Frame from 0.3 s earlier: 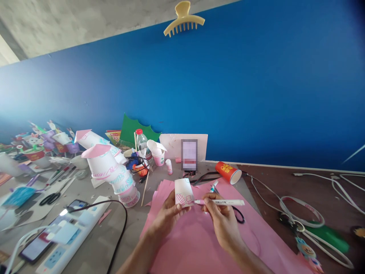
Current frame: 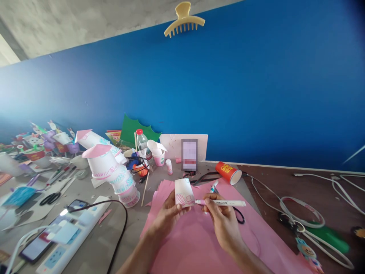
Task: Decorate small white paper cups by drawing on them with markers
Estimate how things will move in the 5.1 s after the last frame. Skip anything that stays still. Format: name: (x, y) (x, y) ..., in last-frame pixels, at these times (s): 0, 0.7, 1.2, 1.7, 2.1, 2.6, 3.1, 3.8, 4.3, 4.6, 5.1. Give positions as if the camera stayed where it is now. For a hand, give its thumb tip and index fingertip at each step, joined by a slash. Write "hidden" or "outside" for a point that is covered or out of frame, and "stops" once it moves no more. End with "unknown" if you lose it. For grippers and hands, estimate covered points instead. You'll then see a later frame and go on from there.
white marker with pink tip: (220, 202) (217, 206) (217, 206) (216, 207) (217, 206) (218, 204) (218, 203) (218, 204) (217, 204) (217, 205) (214, 207)
left hand: (183, 205)/(188, 191) (184, 205)/(189, 192) (184, 206)/(188, 188) (184, 206)/(188, 189) (184, 205)/(188, 188) (184, 205)/(189, 193) (179, 202)/(186, 188) (177, 197)/(191, 191) (181, 206)/(187, 188) stops
right hand: (204, 196)/(204, 202) (201, 200)/(200, 206) (202, 200)/(199, 206) (201, 201)/(199, 206) (203, 199)/(200, 206) (204, 198)/(201, 204) (204, 196)/(202, 203) (205, 198)/(201, 205) (207, 197)/(201, 204) (206, 198)/(201, 204) (201, 202)/(197, 207)

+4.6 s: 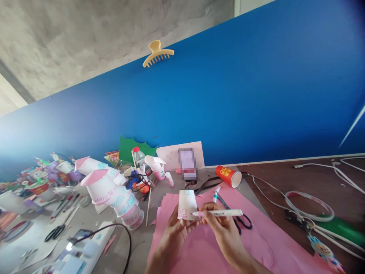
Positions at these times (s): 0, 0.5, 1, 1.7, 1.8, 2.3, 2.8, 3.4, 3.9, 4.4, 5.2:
white marker with pink tip: (216, 213) (214, 216) (213, 218) (215, 216) (215, 216) (215, 215) (218, 210) (218, 211) (216, 214) (224, 210) (208, 225)
left hand: (184, 220)/(189, 199) (185, 220)/(192, 206) (186, 219)/(190, 203) (184, 219)/(189, 206) (184, 219)/(189, 205) (182, 217)/(189, 204) (181, 216)/(189, 206) (180, 216)/(189, 207) (179, 215)/(187, 206) (178, 211)/(188, 206) (180, 215)/(190, 204)
right hand: (204, 208)/(202, 215) (200, 212)/(199, 219) (198, 213)/(197, 220) (201, 211)/(199, 217) (201, 211)/(199, 217) (202, 210)/(201, 217) (203, 205)/(205, 216) (203, 205)/(204, 214) (202, 209)/(201, 216) (210, 200)/(203, 199) (201, 221)/(194, 206)

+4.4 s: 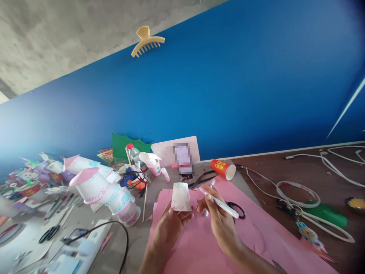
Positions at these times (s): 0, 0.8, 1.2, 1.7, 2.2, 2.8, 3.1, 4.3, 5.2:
white marker with pink tip: (218, 202) (203, 218) (213, 217) (211, 214) stops
left hand: (173, 206)/(184, 200) (175, 210)/(186, 198) (177, 209)/(183, 195) stops
right hand: (204, 194)/(198, 193) (197, 215)/(189, 200) (200, 209)/(192, 197) (198, 206)/(191, 209) stops

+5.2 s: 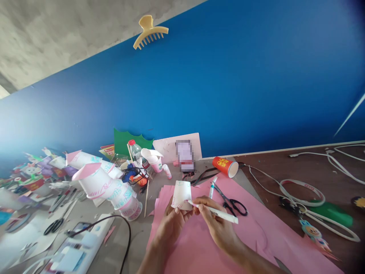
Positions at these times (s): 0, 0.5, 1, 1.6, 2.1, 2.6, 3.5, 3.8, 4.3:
left hand: (181, 207)/(186, 203) (179, 206)/(185, 194) stops

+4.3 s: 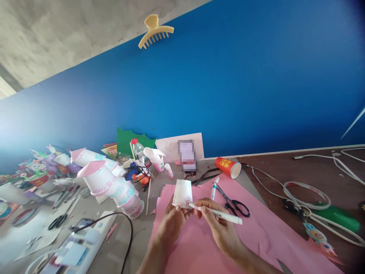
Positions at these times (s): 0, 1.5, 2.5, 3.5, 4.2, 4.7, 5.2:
left hand: (182, 205)/(187, 193) (181, 205)/(188, 196) (182, 205)/(189, 194) (179, 204)/(186, 200) (179, 204)/(186, 203) (180, 205)/(185, 194) (179, 204)/(187, 199)

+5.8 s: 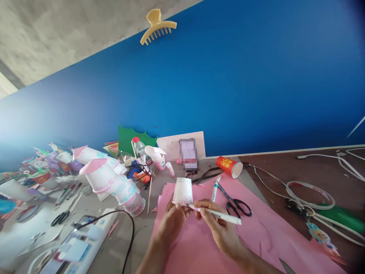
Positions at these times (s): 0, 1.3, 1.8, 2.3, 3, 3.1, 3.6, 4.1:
white marker with pink tip: (214, 213) (219, 212) (216, 213) (215, 212) (216, 212) (215, 211) (217, 210) (220, 203)
right hand: (201, 206)/(194, 209) (208, 204)/(196, 201) (202, 207)/(196, 209) (200, 206)/(195, 208) (200, 205)/(195, 207) (201, 204)/(195, 206) (203, 204)/(197, 207) (206, 198)/(201, 202)

